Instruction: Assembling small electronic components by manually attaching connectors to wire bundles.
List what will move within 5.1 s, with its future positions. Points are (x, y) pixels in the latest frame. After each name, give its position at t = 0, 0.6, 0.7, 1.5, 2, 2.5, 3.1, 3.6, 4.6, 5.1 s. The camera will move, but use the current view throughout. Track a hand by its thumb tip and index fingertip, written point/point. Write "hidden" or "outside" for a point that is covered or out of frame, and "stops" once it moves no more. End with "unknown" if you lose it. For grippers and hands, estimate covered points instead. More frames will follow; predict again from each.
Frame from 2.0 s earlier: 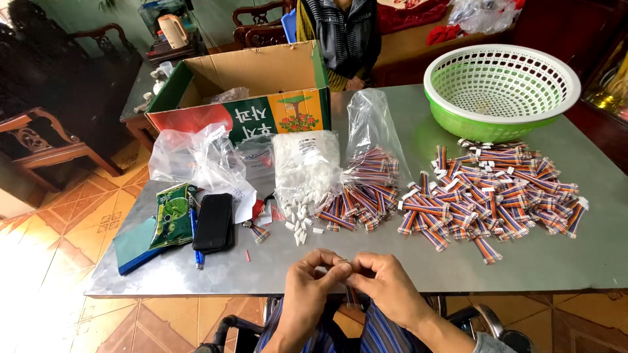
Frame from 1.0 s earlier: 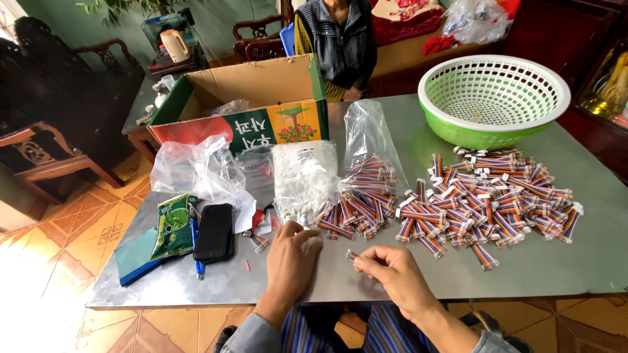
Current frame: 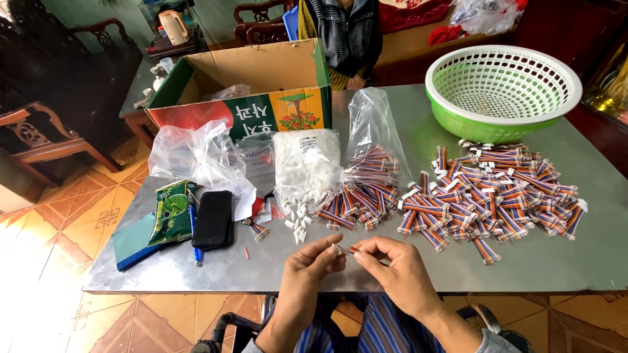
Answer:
small white plastic connector: (339, 250) (343, 251) (343, 251) (348, 259) (347, 259) (347, 258) (347, 261) (345, 259) hidden hidden
left hand: (336, 249)/(341, 236) (338, 248)/(344, 244) (338, 249)/(343, 244) (346, 263)/(351, 253) (344, 262)/(350, 254) (344, 260)/(351, 252) (343, 263)/(350, 257) (341, 254)/(346, 264) stops
right hand: (357, 254)/(355, 262) (355, 255)/(355, 267) (354, 256)/(355, 267) (360, 262)/(361, 275) (356, 259)/(358, 270) (354, 264)/(359, 276) (352, 264)/(355, 271) (348, 264)/(350, 270) (348, 262)/(352, 273) (348, 261)/(357, 276)

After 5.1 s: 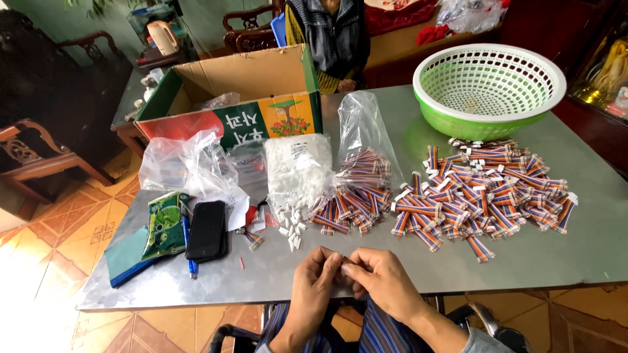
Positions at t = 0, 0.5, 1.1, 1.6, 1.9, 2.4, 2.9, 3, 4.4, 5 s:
striped ribbon wire bundle: (346, 263) (367, 252) (364, 252) (357, 263) (354, 259) hidden hidden hidden hidden hidden
small white plastic connector: hidden (357, 247) (354, 246) (345, 258) (345, 254) hidden hidden hidden hidden hidden
striped ribbon wire bundle: (331, 225) (335, 223) (336, 238) (347, 250) (351, 249) (349, 242) (353, 242) (352, 245) (350, 289) (342, 262)
left hand: (338, 254)/(339, 269) (316, 218)/(319, 221) (317, 251)/(329, 252) (340, 252)/(338, 270) (344, 259)/(345, 266) (345, 270)/(333, 266) (350, 268)/(351, 269) (349, 268)/(351, 270) (345, 273)/(345, 277) (330, 263)/(328, 252)
right hand: (342, 266)/(352, 280) (361, 252)/(367, 266) (357, 254)/(363, 263) (346, 264)/(353, 273) (350, 261)/(353, 273) (346, 260)/(347, 259) (346, 262)/(342, 259) (345, 264)/(343, 263) (338, 279)/(354, 290) (341, 269)/(342, 276)

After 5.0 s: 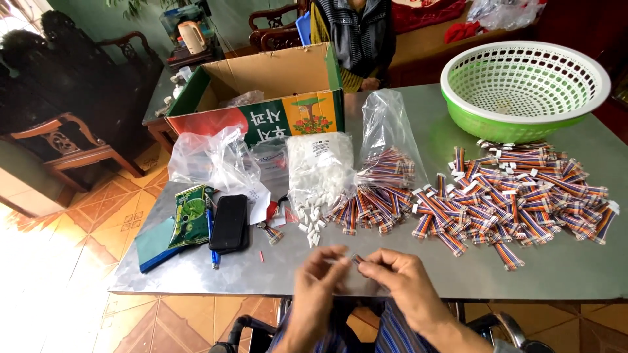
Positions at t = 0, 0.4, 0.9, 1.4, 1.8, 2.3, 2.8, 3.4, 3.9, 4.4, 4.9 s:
striped ribbon wire bundle: (361, 262) (372, 256) (369, 262) (374, 259) (370, 265) stops
left hand: (349, 261)/(347, 251) (303, 228)/(306, 226) (353, 270)/(355, 264) (350, 256)/(351, 254) (349, 254)/(357, 249) (355, 255)/(361, 250) (358, 259)/(364, 255) (357, 268)/(363, 259) stops
right hand: (360, 269)/(360, 275) (371, 260)/(378, 272) (369, 263)/(373, 274) (374, 261)/(374, 272) (368, 265)/(367, 275) (370, 264)/(370, 275) (371, 265)/(376, 281) (369, 270)/(371, 279) stops

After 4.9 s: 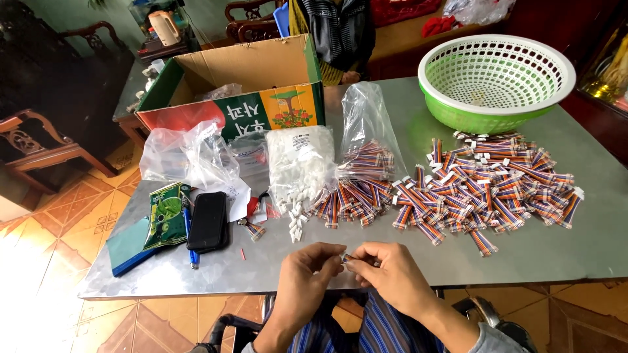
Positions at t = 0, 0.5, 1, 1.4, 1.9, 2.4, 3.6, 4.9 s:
striped ribbon wire bundle: (352, 260) (348, 259) (348, 256) (350, 256) (356, 254) (376, 240) (381, 218) hidden
small white plastic connector: (342, 258) (343, 258) hidden hidden hidden (366, 235) (374, 211) hidden
striped ribbon wire bundle: (333, 211) (333, 211) (333, 211) (333, 211) (333, 211) (336, 211) (339, 230) (349, 252)
left hand: (338, 259)/(346, 253) (338, 252)/(343, 262) (338, 248)/(338, 265) (341, 251)/(344, 263) (347, 247)/(346, 262) (341, 224)/(329, 217) (334, 254)/(347, 247) (343, 269)/(328, 266)
right hand: (346, 263)/(348, 273) (345, 261)/(347, 268) (341, 262)/(346, 267) (343, 259)/(345, 270) (350, 258)/(356, 269) (370, 241)/(377, 254) (379, 220)/(381, 233) (340, 262)/(344, 269)

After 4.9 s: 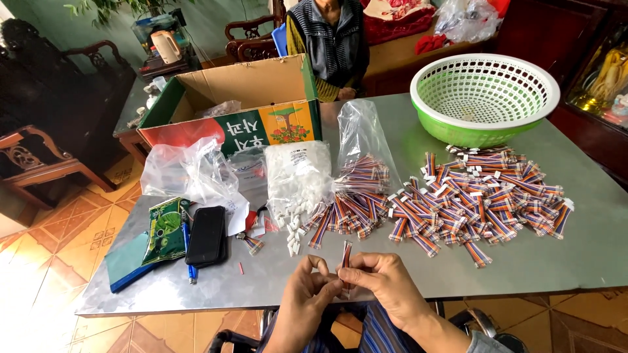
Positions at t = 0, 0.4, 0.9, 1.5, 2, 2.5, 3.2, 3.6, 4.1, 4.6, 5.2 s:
striped ribbon wire bundle: (346, 263) (350, 271) (342, 290) (346, 293) (334, 282) (338, 274) (352, 259) (351, 262) (353, 261) (349, 267) (350, 269)
left hand: (340, 280)/(326, 278) (348, 289)/(331, 285) (342, 274)/(336, 278) (344, 278)/(339, 283) (332, 273)/(326, 287) (336, 274)/(337, 275) (302, 250)/(299, 251) (326, 267)/(329, 264) (334, 265)/(331, 262) (330, 261)/(336, 253) (331, 264)/(339, 257)
right hand: (337, 273)/(341, 280) (343, 272)/(345, 276) (333, 282)/(350, 296) (333, 288)/(347, 295) (331, 284)/(342, 298) (335, 279)/(339, 287) (352, 261)/(353, 273) (349, 263)/(347, 270) (351, 261)/(347, 269) (348, 270)/(347, 279) (348, 269)/(347, 279)

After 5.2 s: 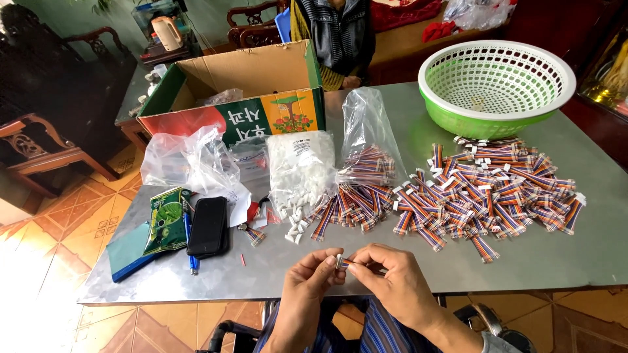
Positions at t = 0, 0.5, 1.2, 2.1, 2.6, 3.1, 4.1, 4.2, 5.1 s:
left hand: (334, 259)/(341, 252) (337, 264)/(342, 256) (338, 271)/(344, 262) (338, 268)/(343, 259) (335, 268)/(343, 261) (338, 267)/(342, 260) (333, 260)/(337, 271) stops

